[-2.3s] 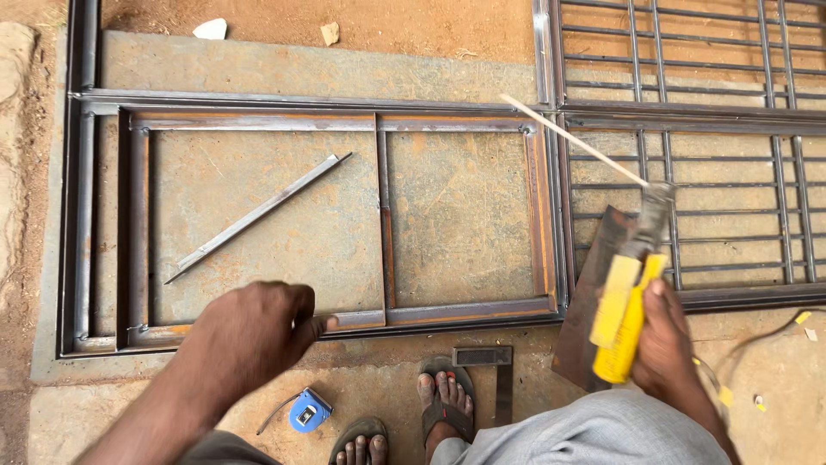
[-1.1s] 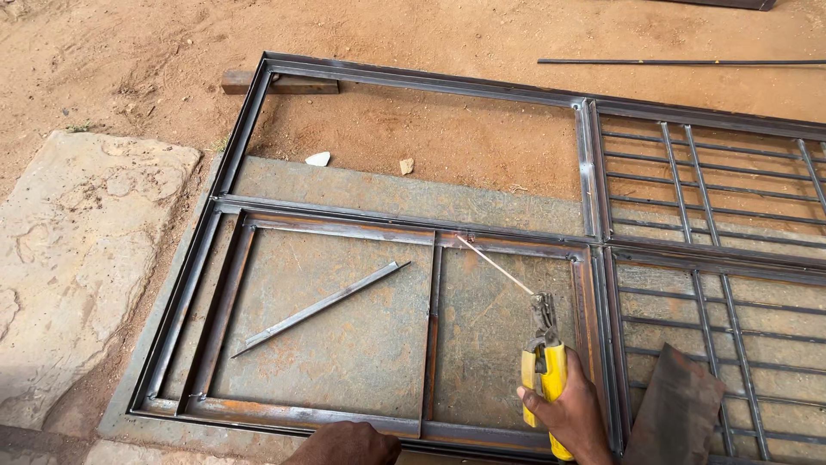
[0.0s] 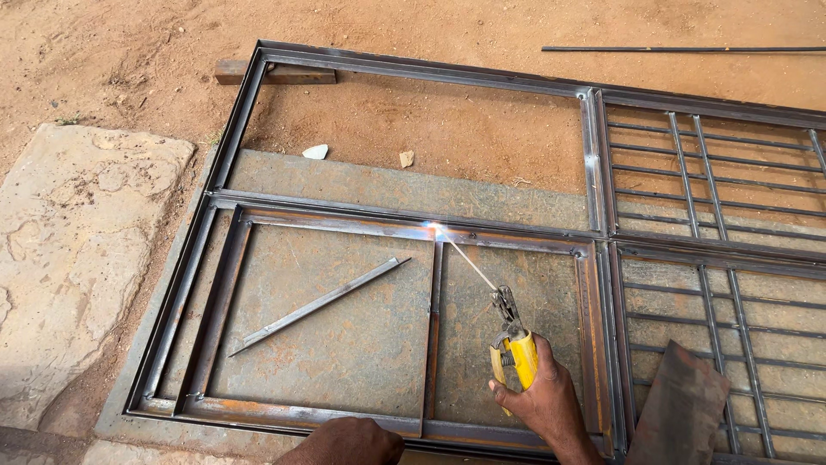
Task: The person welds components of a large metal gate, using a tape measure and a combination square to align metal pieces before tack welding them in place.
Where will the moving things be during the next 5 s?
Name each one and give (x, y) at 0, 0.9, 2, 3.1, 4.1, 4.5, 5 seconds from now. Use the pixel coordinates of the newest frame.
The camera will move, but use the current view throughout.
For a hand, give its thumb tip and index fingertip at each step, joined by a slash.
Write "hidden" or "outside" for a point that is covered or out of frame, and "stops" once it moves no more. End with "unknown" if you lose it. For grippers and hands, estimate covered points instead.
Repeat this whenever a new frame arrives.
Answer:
yellow welding electrode holder with rod: (518, 346) (606, 455) outside outside outside outside outside
left hand: (393, 463)/(378, 459) (292, 331)/(268, 345) (301, 374)/(277, 394) (307, 379)/(279, 401) (310, 382)/(278, 413) (307, 385)/(280, 408) (308, 389)/(278, 417)
right hand: (493, 385)/(528, 332) outside/(600, 437) outside outside outside outside outside

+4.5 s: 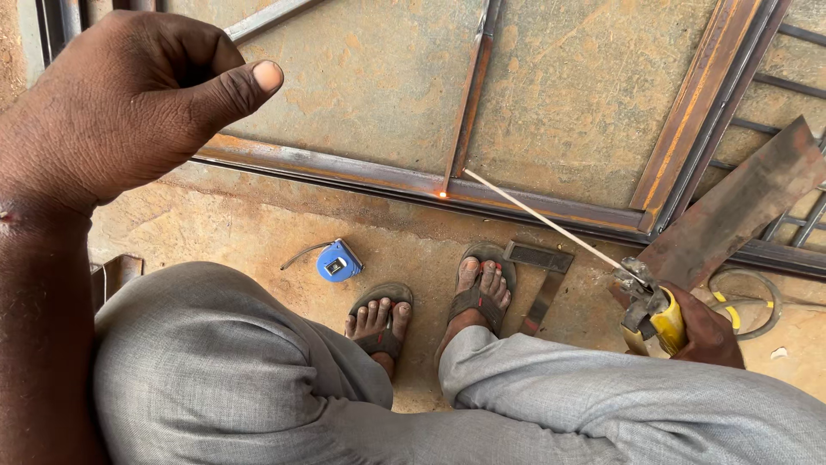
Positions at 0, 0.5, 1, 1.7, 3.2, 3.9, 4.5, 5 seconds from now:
yellow welding electrode holder with rod: (652, 315) (643, 318) (641, 332) (638, 322) (778, 141) (771, 142) outside (779, 394)
left hand: (266, 83)/(229, 114) (269, 92)/(227, 130) (287, 107)/(243, 138) (283, 105)/(241, 142) (264, 81)/(232, 127) (270, 84)/(246, 128) (301, 86)/(265, 148) (359, 170)/(363, 183)
right hand: (629, 352)/(660, 282) (623, 339)/(649, 270) (621, 337)/(651, 267) (624, 364)/(650, 291) (574, 155)/(658, 73) (572, 156)/(658, 78) (780, 261)/outside (661, 299)/(669, 289)

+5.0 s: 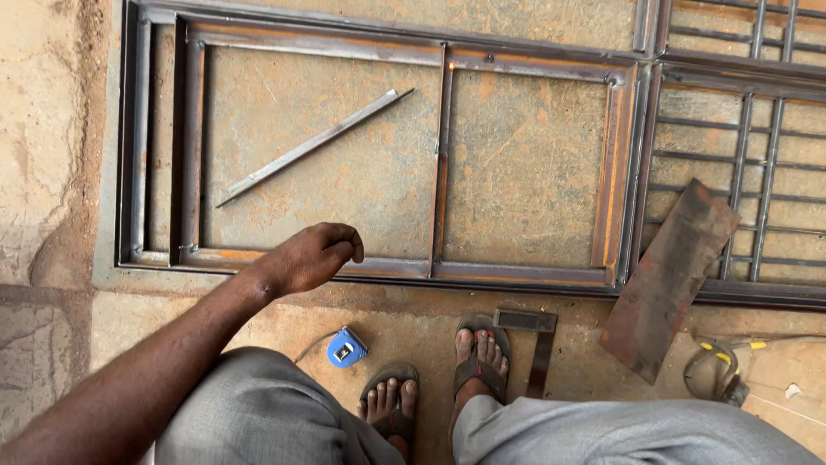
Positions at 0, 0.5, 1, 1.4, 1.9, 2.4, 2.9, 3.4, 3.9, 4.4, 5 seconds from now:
yellow welding electrode holder with rod: (733, 391) (702, 375) (663, 355) (663, 355) (663, 355) hidden hidden hidden hidden hidden hidden
blue tape measure: (345, 347) (343, 324) (338, 334) (296, 315) (282, 330) (282, 330) (148, 380) (208, 257) (339, 207) (518, 100) (530, 144)
metal try square: (542, 333) (540, 306) (552, 295) (538, 114) (524, 118) (493, 127) (472, 140) (403, 183) stops
narrow silver angle iron bar: (312, 146) (312, 146) (312, 146) (312, 146) (312, 146) (312, 146) (312, 146) (312, 146) (312, 146) (270, 158) (315, 170)
left hand: (347, 249)/(352, 260) (331, 344)/(338, 300) (330, 357)/(333, 320) (300, 344)/(284, 313) (145, 271)/(152, 264) (265, 209)/(258, 209) (171, 354)/(119, 391) (228, 267)/(164, 258) (311, 203)/(315, 219) (237, 156)/(221, 158) (324, 190)/(317, 190)
right hand: (644, 333)/(649, 323) (524, 349)/(547, 338) (570, 334)/(581, 292) (554, 162)/(565, 127) (528, 162)/(550, 129) (503, 161)/(519, 131) (485, 163)/(502, 132) (224, 223)/(223, 214) (332, 221)/(312, 193) (500, 117)/(479, 80) (511, 154)/(503, 114)

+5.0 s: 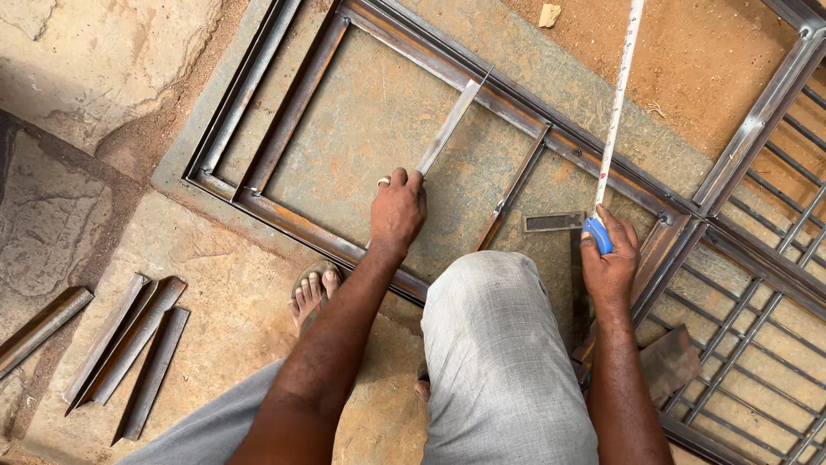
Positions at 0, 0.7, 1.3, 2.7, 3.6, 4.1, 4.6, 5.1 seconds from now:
blue tape measure: (598, 235) (576, 240) (565, 215) (573, 185) (521, 135) (535, 122) (549, 123) (584, 171)
left hand: (424, 185)/(416, 181) (426, 194)/(421, 190) (417, 171)/(411, 163) (422, 185)/(417, 179) (426, 188)/(420, 183) (429, 188)/(423, 185) (434, 190)/(429, 185) (437, 188)/(431, 186)
right hand: (588, 236)/(599, 204) (566, 245)/(570, 214) (545, 217)/(554, 190) (562, 190)/(556, 159) (519, 152)/(512, 124) (529, 147)/(521, 119) (535, 145)/(529, 116) (578, 182)/(584, 146)

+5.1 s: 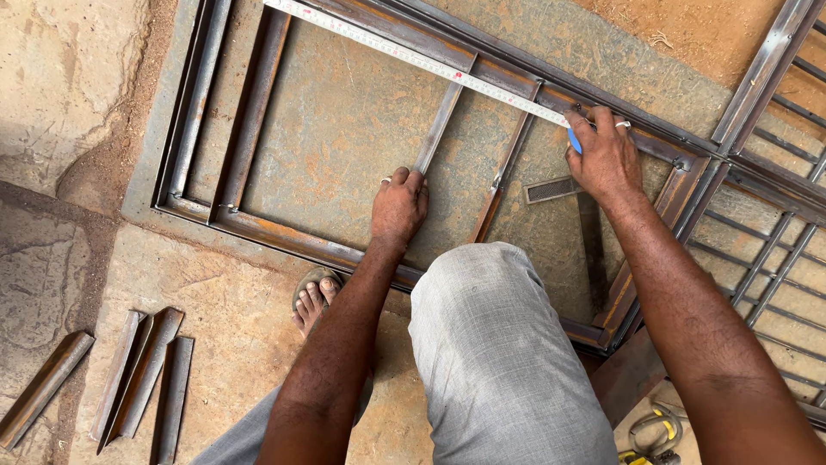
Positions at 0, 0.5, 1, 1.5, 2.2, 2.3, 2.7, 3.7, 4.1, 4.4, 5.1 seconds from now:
blue tape measure: (574, 137) (581, 138) (576, 146) (575, 163) (560, 172) (580, 171) (588, 168) (548, 130) (567, 136) stops
narrow silver angle iron bar: (425, 158) (427, 159) (428, 161) (416, 170) (432, 164) (434, 173) (434, 172) (429, 169) (431, 171) (432, 169) (434, 164)
right hand: (569, 151)/(569, 112) (577, 150)/(579, 116) (571, 157)/(572, 127) (566, 170)/(569, 143) (552, 175)/(555, 151) (569, 174)/(573, 150) (581, 170)/(585, 147) (543, 142)/(543, 118) (565, 151)/(562, 121) (561, 151)/(564, 118) (556, 153)/(566, 118)

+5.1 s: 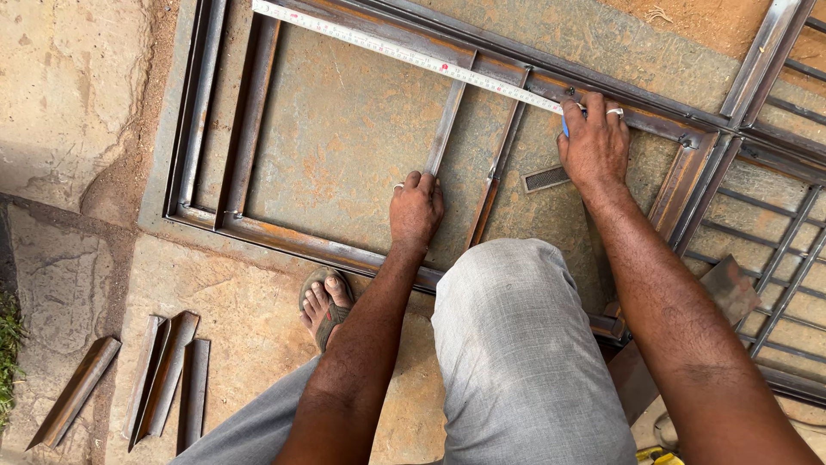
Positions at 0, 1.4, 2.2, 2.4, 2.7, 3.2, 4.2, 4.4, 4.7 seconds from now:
blue tape measure: (565, 124) (568, 124) (565, 151) (553, 216) (542, 250) (519, 248) stops
metal try square: (558, 180) (558, 180) (558, 180) (558, 180) (558, 180) (584, 223) (332, 132) (340, 139) (342, 133)
narrow silver angle iron bar: (436, 158) (439, 159) (436, 161) (436, 161) (436, 161) (436, 161) (436, 141) stops
left hand: (436, 184)/(430, 185) (440, 185)/(433, 184) (345, 208)/(350, 202) (321, 227)/(321, 224) (327, 218)/(336, 213) (397, 225)/(384, 214) (400, 172)/(418, 170) (394, 170)/(405, 164) (394, 176)/(407, 162)
right hand: (560, 140)/(569, 103) (564, 142)/(572, 104) (555, 161)/(561, 126) (541, 220)/(566, 172) (531, 259)/(543, 229) (585, 252)/(602, 231) (364, 173)/(378, 142) (370, 172)/(386, 143) (372, 171)/(389, 145)

